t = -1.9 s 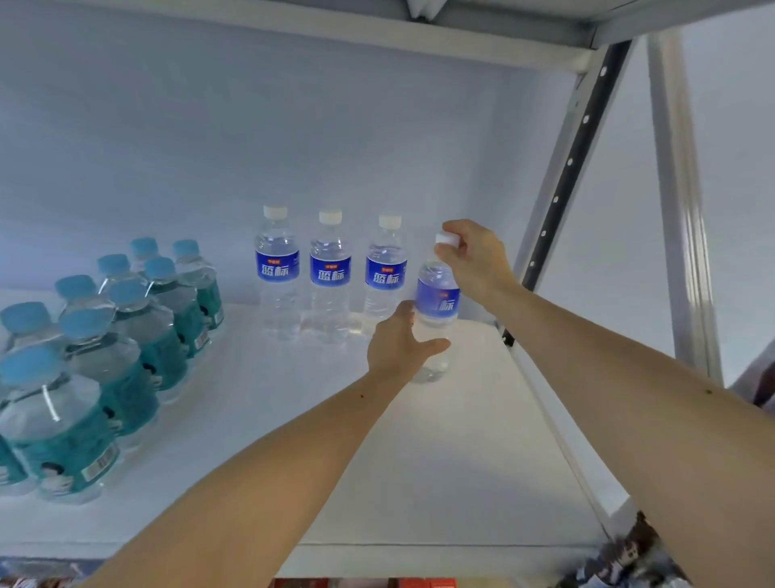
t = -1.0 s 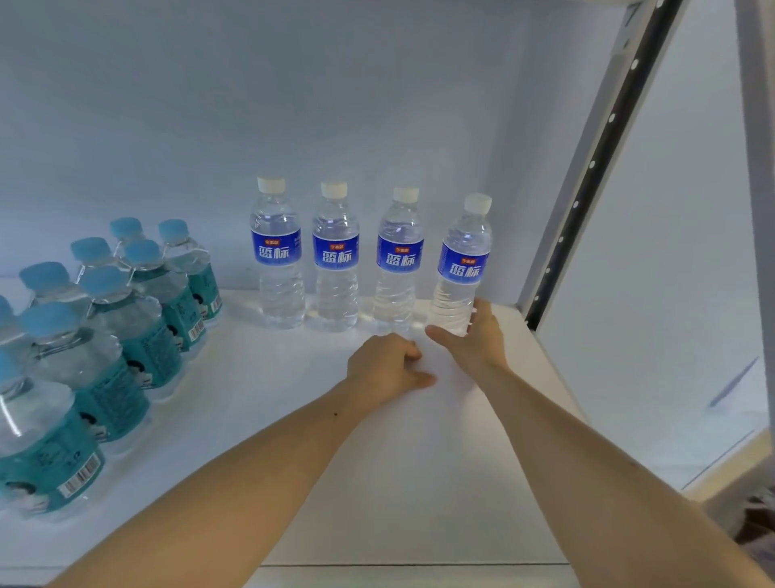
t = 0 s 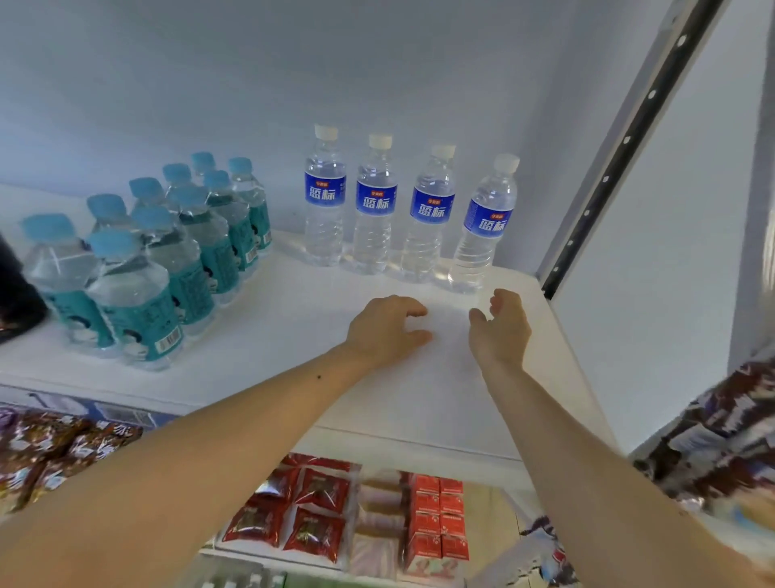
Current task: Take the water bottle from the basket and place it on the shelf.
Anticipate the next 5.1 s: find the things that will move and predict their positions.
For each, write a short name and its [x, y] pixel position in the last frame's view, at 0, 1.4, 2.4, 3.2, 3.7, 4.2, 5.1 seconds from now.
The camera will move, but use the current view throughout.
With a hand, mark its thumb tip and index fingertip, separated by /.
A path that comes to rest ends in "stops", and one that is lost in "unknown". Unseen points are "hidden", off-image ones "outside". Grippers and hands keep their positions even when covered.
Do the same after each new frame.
clear water bottle with blue label: hidden outside outside outside outside [328, 316] [315, 222]
left hand: [431, 333]/[423, 310] outside outside outside outside/[374, 539] [295, 387]/[322, 305] [295, 339]/[285, 289]
right hand: [476, 312]/[495, 293] outside outside outside outside/[427, 535] [306, 320]/[367, 298] [287, 236]/[334, 224]

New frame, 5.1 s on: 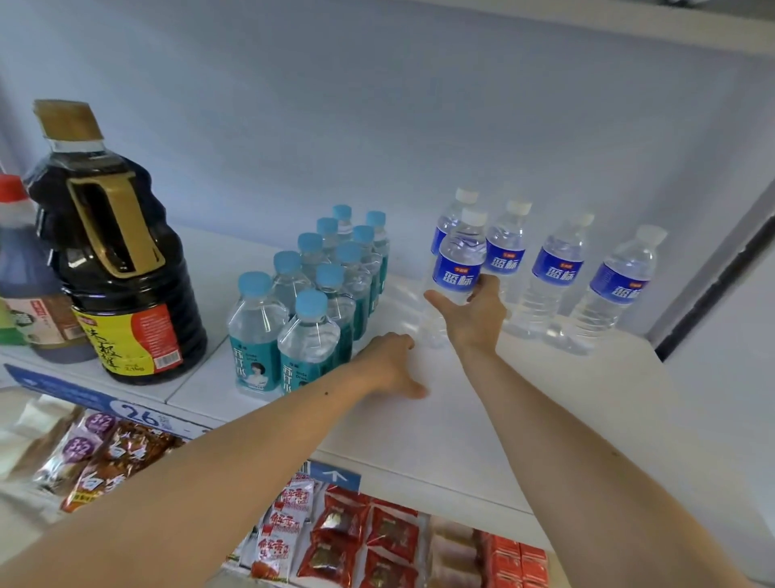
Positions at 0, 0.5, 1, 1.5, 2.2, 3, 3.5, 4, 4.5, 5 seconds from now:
left hand: [429, 390]/[410, 337] [426, 392]/[410, 335] [426, 392]/[411, 340] [424, 394]/[415, 352] [469, 538]/[464, 512] outside outside outside outside outside
right hand: [426, 290]/[467, 280] [425, 313]/[463, 303] [421, 307]/[461, 298] [470, 351]/[483, 344] [533, 562]/[531, 538] outside outside outside outside outside

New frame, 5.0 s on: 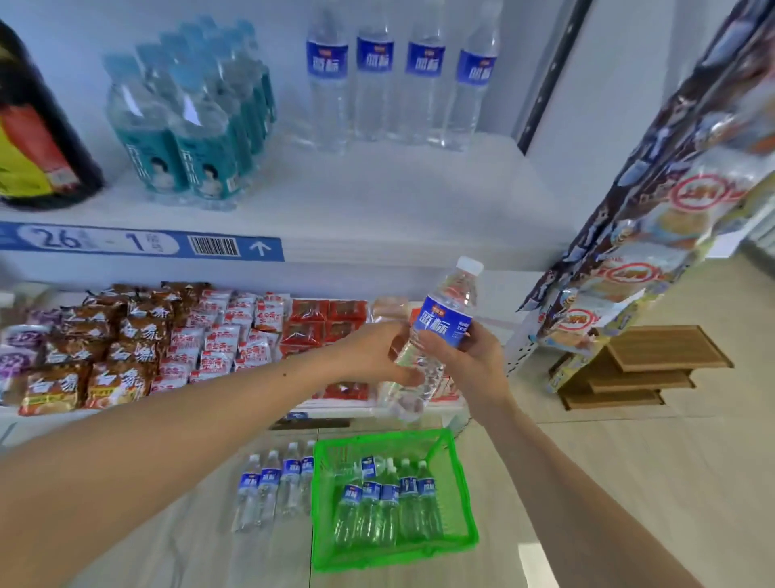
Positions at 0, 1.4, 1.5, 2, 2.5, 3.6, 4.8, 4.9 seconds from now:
clear water bottle with blue label: [435, 336] [393, 79] [389, 76] [381, 69] [380, 71] [375, 64] stops
left hand: [426, 379]/[421, 345] [397, 133]/[377, 109] [392, 131]/[373, 108] [378, 155]/[360, 125] [371, 164]/[356, 144] [374, 167]/[357, 148] [380, 234]/[379, 219] [376, 254]/[377, 243]
right hand: [418, 336]/[435, 322] [381, 88]/[402, 65] [378, 89]/[396, 63] [374, 92]/[392, 71] [367, 130]/[386, 110] [363, 123]/[382, 104] [436, 228]/[440, 215] [434, 249]/[438, 237]

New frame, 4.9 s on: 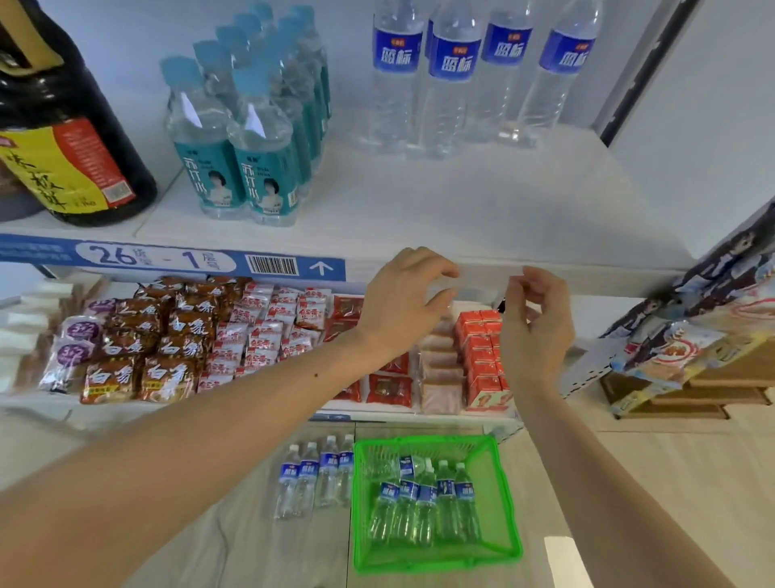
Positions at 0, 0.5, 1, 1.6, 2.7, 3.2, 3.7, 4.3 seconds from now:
clear water bottle with blue label: [398, 467] [398, 467] [398, 467] [399, 468] [422, 462] [458, 431] [504, 349] [547, 123]
left hand: [453, 287]/[453, 273] [414, 428]/[411, 416] [391, 473]/[387, 447] [391, 476]/[389, 438] [410, 486]/[408, 447] [449, 453]/[446, 420] [508, 359]/[481, 307] [547, 180]/[520, 127]
right hand: [519, 282]/[524, 269] [468, 417]/[472, 407] [416, 472]/[429, 478] [406, 475]/[419, 489] [440, 453]/[443, 457] [484, 393]/[482, 381] [514, 259]/[540, 247] outside/[584, 29]

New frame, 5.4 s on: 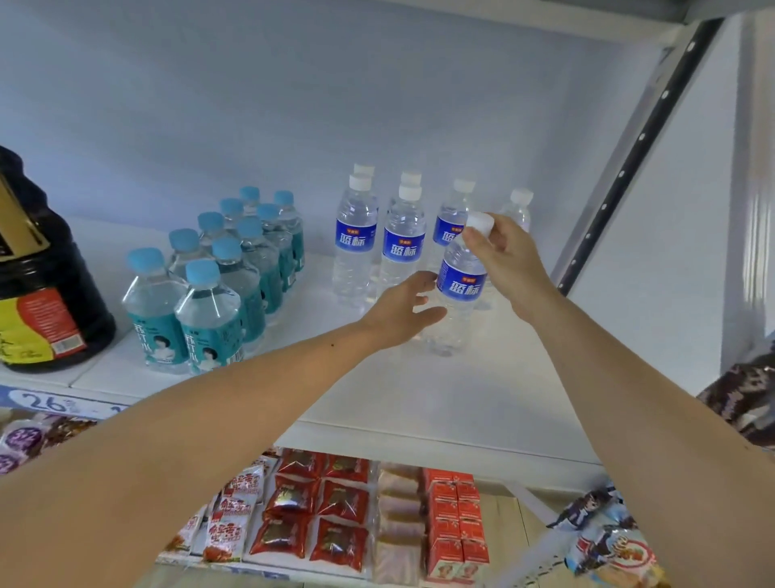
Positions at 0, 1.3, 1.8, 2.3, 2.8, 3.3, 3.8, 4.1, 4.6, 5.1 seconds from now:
clear water bottle with blue label: [459, 285] [449, 256] [446, 263] stops
left hand: [445, 308]/[436, 276] [458, 194]/[460, 184] [453, 196]/[455, 180] [425, 298]/[425, 274] [393, 428]/[400, 407] [367, 577]/[376, 562] outside outside outside outside
right hand: [466, 230]/[473, 220] [427, 301]/[452, 287] [431, 308]/[464, 293] [455, 347]/[471, 332] [453, 443]/[467, 432] outside outside outside outside outside

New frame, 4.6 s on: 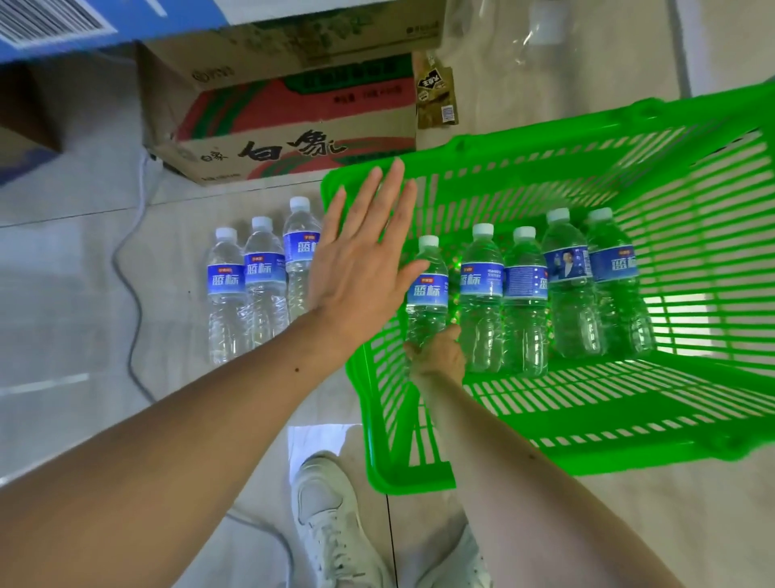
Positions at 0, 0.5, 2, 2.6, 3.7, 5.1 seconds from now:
left hand: [425, 259]/[403, 181] [418, 254]/[393, 165] unknown
right hand: [403, 344]/[441, 335] [450, 334]/[475, 332] unknown

